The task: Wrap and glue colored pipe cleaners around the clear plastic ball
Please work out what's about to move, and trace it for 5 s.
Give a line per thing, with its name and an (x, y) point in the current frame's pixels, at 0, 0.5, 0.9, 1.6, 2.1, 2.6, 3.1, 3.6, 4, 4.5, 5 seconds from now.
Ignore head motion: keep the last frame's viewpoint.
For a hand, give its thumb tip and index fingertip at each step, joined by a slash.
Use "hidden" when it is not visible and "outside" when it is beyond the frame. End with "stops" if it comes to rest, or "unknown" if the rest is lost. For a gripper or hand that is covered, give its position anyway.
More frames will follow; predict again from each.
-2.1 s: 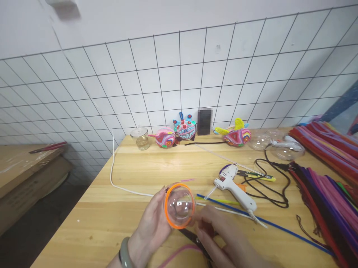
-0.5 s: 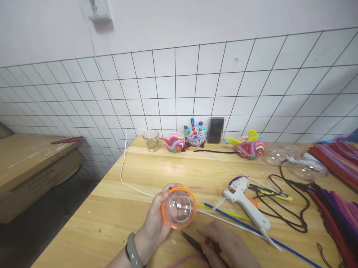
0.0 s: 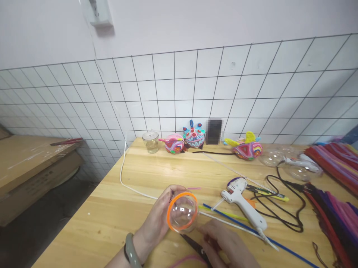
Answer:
clear plastic ball with orange band: (182, 212) (182, 213) (184, 206) (186, 204) (181, 198) (175, 191) (161, 180) (162, 181) (162, 183) (173, 191) (164, 184)
yellow pipe cleaner: (225, 214) (225, 214) (225, 214) (225, 214) (225, 214) (225, 214) (225, 214) (225, 214) (190, 202) (198, 218) (180, 231)
left hand: (173, 191)/(183, 192) (175, 193)/(182, 193) (177, 196)/(183, 188) (189, 206)/(185, 187) (183, 196)/(178, 180) (170, 183)/(172, 177) (151, 176)/(157, 172) (152, 175)/(160, 172) (155, 176)/(160, 172) (166, 181)/(171, 177) (157, 176)/(163, 172)

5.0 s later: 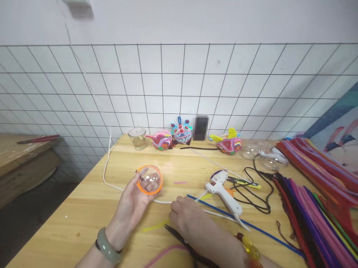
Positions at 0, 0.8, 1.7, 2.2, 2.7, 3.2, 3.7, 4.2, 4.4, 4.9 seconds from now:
clear plastic ball with orange band: (149, 180) (167, 198) (175, 216) (175, 216) (174, 218) (175, 216) (172, 212) (170, 211) stops
yellow pipe cleaner: (162, 224) (179, 210) (181, 200) (180, 198) (179, 199) (178, 200) (174, 197) (171, 194) (170, 194) (167, 191)
left hand: (142, 173)/(148, 168) (159, 184)/(170, 182) (173, 216)/(181, 195) (171, 219)/(181, 197) (173, 215)/(181, 197) (174, 223)/(180, 195) (173, 220)/(177, 192) (169, 220)/(176, 190) (168, 220)/(176, 189) (162, 221)/(170, 188)
right hand: (178, 222)/(175, 226) (188, 201)/(198, 218) (189, 193)/(190, 204) (189, 191)/(191, 202) (188, 193)/(189, 201) (188, 192)/(187, 197) (186, 192)/(183, 199) (186, 191)/(184, 197) (186, 193)/(184, 199) (188, 195)/(176, 191)

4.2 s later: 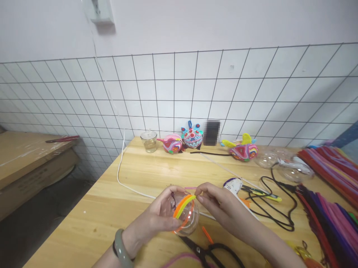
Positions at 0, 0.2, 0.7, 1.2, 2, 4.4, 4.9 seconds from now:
clear plastic ball with orange band: (185, 216) (185, 216) (183, 214) (181, 212) (175, 205) hidden hidden
yellow pipe cleaner: (190, 199) (189, 199) (187, 196) (184, 193) (187, 189) hidden hidden
left hand: (184, 225)/(189, 194) (183, 225)/(189, 194) (177, 225)/(183, 192) (174, 221)/(180, 190) (164, 199)/(171, 184) unknown
right hand: (199, 196)/(197, 202) (199, 198)/(196, 204) (201, 201)/(189, 196) (201, 202)/(185, 193) (192, 205)/(181, 184) unknown

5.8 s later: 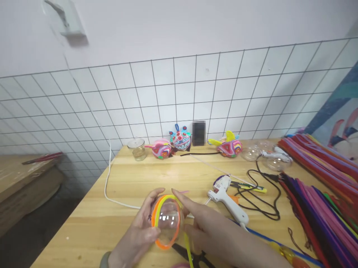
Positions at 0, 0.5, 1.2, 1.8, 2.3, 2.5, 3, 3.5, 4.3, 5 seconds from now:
clear plastic ball with orange band: (167, 220) (167, 223) (171, 227) (173, 230) (174, 229) (173, 231) (173, 231) (173, 232) (173, 235) (176, 233)
yellow pipe cleaner: (175, 198) (167, 200) (172, 228) (175, 222) (177, 221) (177, 222) (176, 220) (173, 221) (173, 226) (180, 214)
left hand: (159, 231)/(163, 193) (166, 235)/(168, 197) (179, 246)/(178, 197) (184, 253)/(183, 204) (183, 259)/(181, 202) (180, 259)/(182, 203) (183, 254)/(182, 207) (182, 257)/(180, 209) (182, 261)/(182, 217) (188, 264)/(190, 229)
right hand: (185, 224)/(172, 190) (194, 220)/(173, 192) (184, 216)/(179, 221) (182, 224)/(178, 228) (182, 225)/(178, 228) (182, 226)/(178, 230) (182, 220)/(176, 223) (178, 213)/(182, 212) (177, 213)/(182, 212) (181, 205)/(184, 205)

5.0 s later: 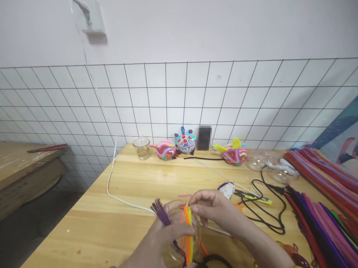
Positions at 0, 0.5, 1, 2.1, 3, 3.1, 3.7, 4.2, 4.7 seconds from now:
clear plastic ball with orange band: (182, 237) (190, 240) (189, 240) (177, 220) (170, 208) (169, 206) (166, 203) stops
yellow pipe cleaner: (190, 217) (197, 219) (199, 218) (183, 196) (197, 176) (197, 185) stops
white hot glue gun: (227, 191) (227, 191) (227, 191) (227, 191) (227, 191) (227, 191) (226, 200) (228, 188) (255, 173)
blue pipe cleaner: (254, 241) (254, 241) (254, 241) (254, 241) (254, 241) (254, 241) (254, 241) (228, 212) (238, 207)
left hand: outside/(196, 234) (193, 257)/(191, 212) (190, 254)/(189, 211) (181, 235)/(173, 203) (167, 205)/(168, 188) (166, 201)/(167, 187) (164, 198)/(163, 185) (167, 208)/(162, 181) (168, 207)/(162, 182)
right hand: (188, 208)/(189, 209) (192, 215)/(193, 215) (192, 216)/(193, 216) (185, 206)/(182, 210) (207, 180)/(203, 173) (213, 181)/(208, 172) (234, 210)/(232, 213) (232, 200)/(232, 191) (247, 185)/(252, 176)

